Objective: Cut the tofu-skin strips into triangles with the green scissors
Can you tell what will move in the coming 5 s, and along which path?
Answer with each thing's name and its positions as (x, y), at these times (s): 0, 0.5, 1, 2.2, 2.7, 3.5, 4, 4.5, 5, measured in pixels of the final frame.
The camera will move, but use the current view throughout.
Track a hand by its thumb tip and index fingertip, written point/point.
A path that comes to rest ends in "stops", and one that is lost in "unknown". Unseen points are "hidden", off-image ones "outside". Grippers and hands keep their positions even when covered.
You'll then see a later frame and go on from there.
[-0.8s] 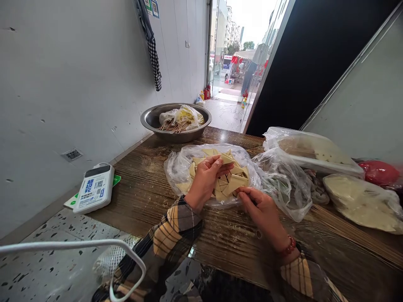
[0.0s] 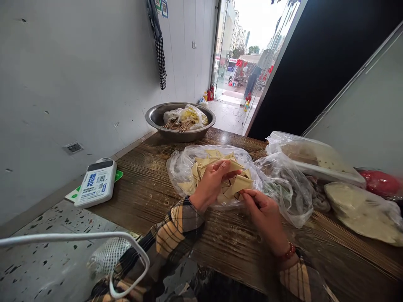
bamboo skewer with tofu-skin triangles: (241, 185) (240, 186) (239, 186) (238, 185) (240, 186) (262, 175) (259, 175) (250, 183) (241, 187)
tofu-skin triangle: (233, 166) (235, 168) (237, 171) (236, 176) (241, 178) (261, 163) (259, 164) (246, 171) (237, 176)
tofu-skin triangle: hidden hidden hidden hidden hidden (235, 181) (243, 183) (224, 159) (220, 156)
left hand: (233, 161)/(234, 167) (237, 165)/(240, 170) (239, 166)/(243, 171) (236, 163)/(238, 166) (242, 167)/(246, 170) (229, 191)/(233, 188) (240, 183)/(239, 183) (229, 161)/(225, 160) (224, 155)/(221, 153)
right hand: (244, 194)/(239, 195) (242, 196)/(237, 196) (242, 195)/(237, 196) (240, 193)/(236, 198) (242, 192)/(238, 196) (263, 183)/(257, 185) (262, 184)/(257, 185) (253, 191)/(248, 193) (246, 195)/(242, 199)

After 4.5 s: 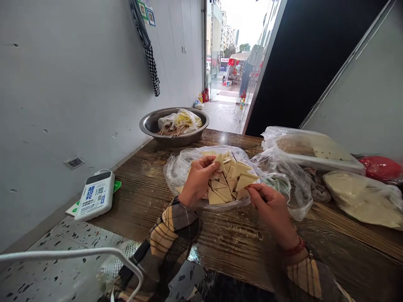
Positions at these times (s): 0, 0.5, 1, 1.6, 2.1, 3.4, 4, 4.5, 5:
bamboo skewer with tofu-skin triangles: (246, 181) (238, 187) (240, 185) (237, 187) stops
tofu-skin triangle: (241, 169) (232, 176) (235, 174) (232, 176) stops
left hand: (222, 162)/(219, 161) (216, 157)/(214, 154) (218, 161)/(217, 159) (218, 162)/(222, 154) (216, 158)/(216, 155) (217, 159)/(218, 153) (222, 162)/(223, 157) (226, 164)/(228, 160) (227, 165)/(229, 163)
right hand: (249, 189)/(245, 192) (242, 194)/(239, 198) (245, 193)/(241, 195) (242, 194)/(238, 196) stops

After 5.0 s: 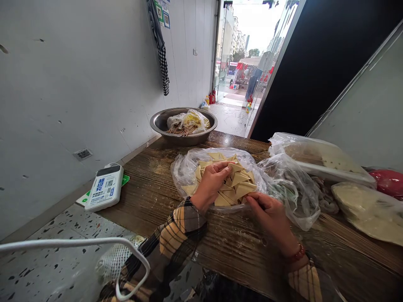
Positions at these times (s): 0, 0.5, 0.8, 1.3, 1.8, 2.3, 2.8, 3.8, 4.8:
bamboo skewer with tofu-skin triangles: (244, 190) (248, 189) (250, 188) (242, 189) (242, 189) (243, 190) (248, 185) (273, 166) (381, 225)
tofu-skin triangle: (239, 179) (243, 179) (244, 179) (239, 179) (239, 179) (240, 179) (247, 178) (272, 164) (379, 219)
tofu-skin triangle: (230, 167) (237, 168) (237, 168) (232, 168) (233, 169) (234, 170) (241, 169) (265, 153) (349, 192)
left hand: (236, 167)/(238, 165) (236, 168)/(240, 164) (236, 169)/(241, 164) (236, 164)/(239, 166) (237, 165)/(240, 167) (239, 167)/(241, 168) (248, 176)/(249, 177) (253, 175)/(249, 168) (285, 244)/(281, 246)
right hand: (248, 198)/(243, 200) (251, 196)/(247, 197) (252, 195)/(249, 196) (245, 198)/(241, 198) (245, 198)/(241, 199) (245, 196)/(241, 199) (248, 192)/(244, 198) (272, 186)/(264, 184) (363, 240)/(339, 234)

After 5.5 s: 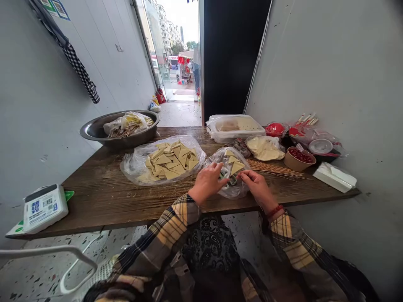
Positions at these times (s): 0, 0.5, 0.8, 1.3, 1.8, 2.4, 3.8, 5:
bamboo skewer with tofu-skin triangles: (234, 164) (226, 170) (214, 176) (215, 181) stops
tofu-skin triangle: (233, 160) (225, 167) (212, 174) (212, 178) stops
tofu-skin triangle: (230, 154) (220, 161) (207, 169) (207, 173) stops
green-handled scissors: (229, 178) (229, 178) (229, 178) (219, 178) (220, 175) (222, 168) (282, 177) hidden
crumpled clear plastic bag: (230, 174) (223, 174) (222, 173) (220, 175) (220, 173) (218, 172) (224, 168) (218, 178)
left hand: (228, 180)/(224, 166) (201, 175)/(201, 177) (198, 177)/(198, 177) (198, 179)/(199, 174) (198, 180)/(200, 174) (198, 181)/(200, 176) (201, 175)/(201, 172) (199, 185)/(204, 179)
right hand: (240, 174)/(238, 176) (236, 180)/(233, 185) (221, 186)/(220, 190) (224, 185)/(224, 181) (224, 180)/(228, 179) (229, 174)/(228, 167) (289, 184)/(287, 178) unknown

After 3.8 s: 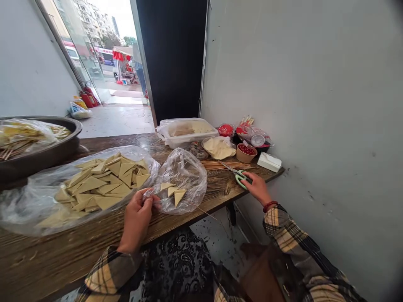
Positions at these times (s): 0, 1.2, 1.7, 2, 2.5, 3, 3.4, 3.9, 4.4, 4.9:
bamboo skewer with tofu-skin triangles: (174, 192) (174, 192) (174, 192) (174, 192) (174, 192) (179, 196) (185, 187) (169, 202) (154, 213) (183, 185)
tofu-skin triangle: (172, 190) (172, 190) (172, 190) (172, 190) (172, 190) (174, 196) (184, 185) (183, 184) stops
tofu-skin triangle: (166, 186) (166, 186) (166, 186) (166, 186) (166, 186) (168, 191) (177, 180) (178, 178) stops
green-handled scissors: (238, 174) hidden (33, 273) outside stops
crumpled clear plastic bag: (181, 180) (184, 189) (182, 188) (181, 187) (179, 186) (183, 182) (183, 190) (181, 190) (181, 192) (193, 177)
left hand: (155, 195)/(155, 191) (155, 208)/(160, 199) unknown

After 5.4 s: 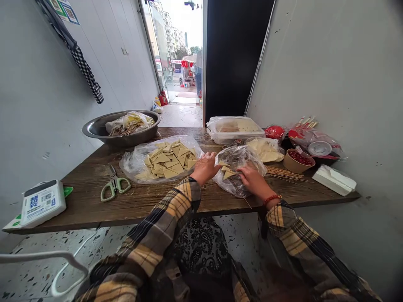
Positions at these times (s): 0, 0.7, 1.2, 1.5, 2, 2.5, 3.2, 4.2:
bamboo skewer with tofu-skin triangles: (227, 171) (227, 171) (227, 171) (227, 171) (220, 176) (215, 174) stops
tofu-skin triangle: (225, 169) (225, 169) (225, 169) (225, 169) (218, 174) stops
tofu-skin triangle: (218, 164) (217, 164) (217, 164) (217, 164) (214, 170) (209, 167) (214, 168) (214, 168)
crumpled clear plastic bag: (238, 169) (231, 165) (235, 166) (228, 167) (226, 171) (226, 170) (226, 172) (227, 161)
left hand: (220, 166)/(218, 157) (205, 152)/(204, 152) (223, 174)/(230, 161) (218, 186)/(216, 185) (215, 193)/(217, 192) (210, 194)/(212, 193) (223, 199)/(229, 192) (214, 179)/(219, 173)
right hand: (241, 174)/(235, 171) (232, 169)/(230, 164) (233, 188)/(234, 187) (230, 188)/(231, 184) (233, 185)/(233, 187) (225, 185)/(224, 189) (231, 171)/(226, 161) (266, 173)/(265, 165)

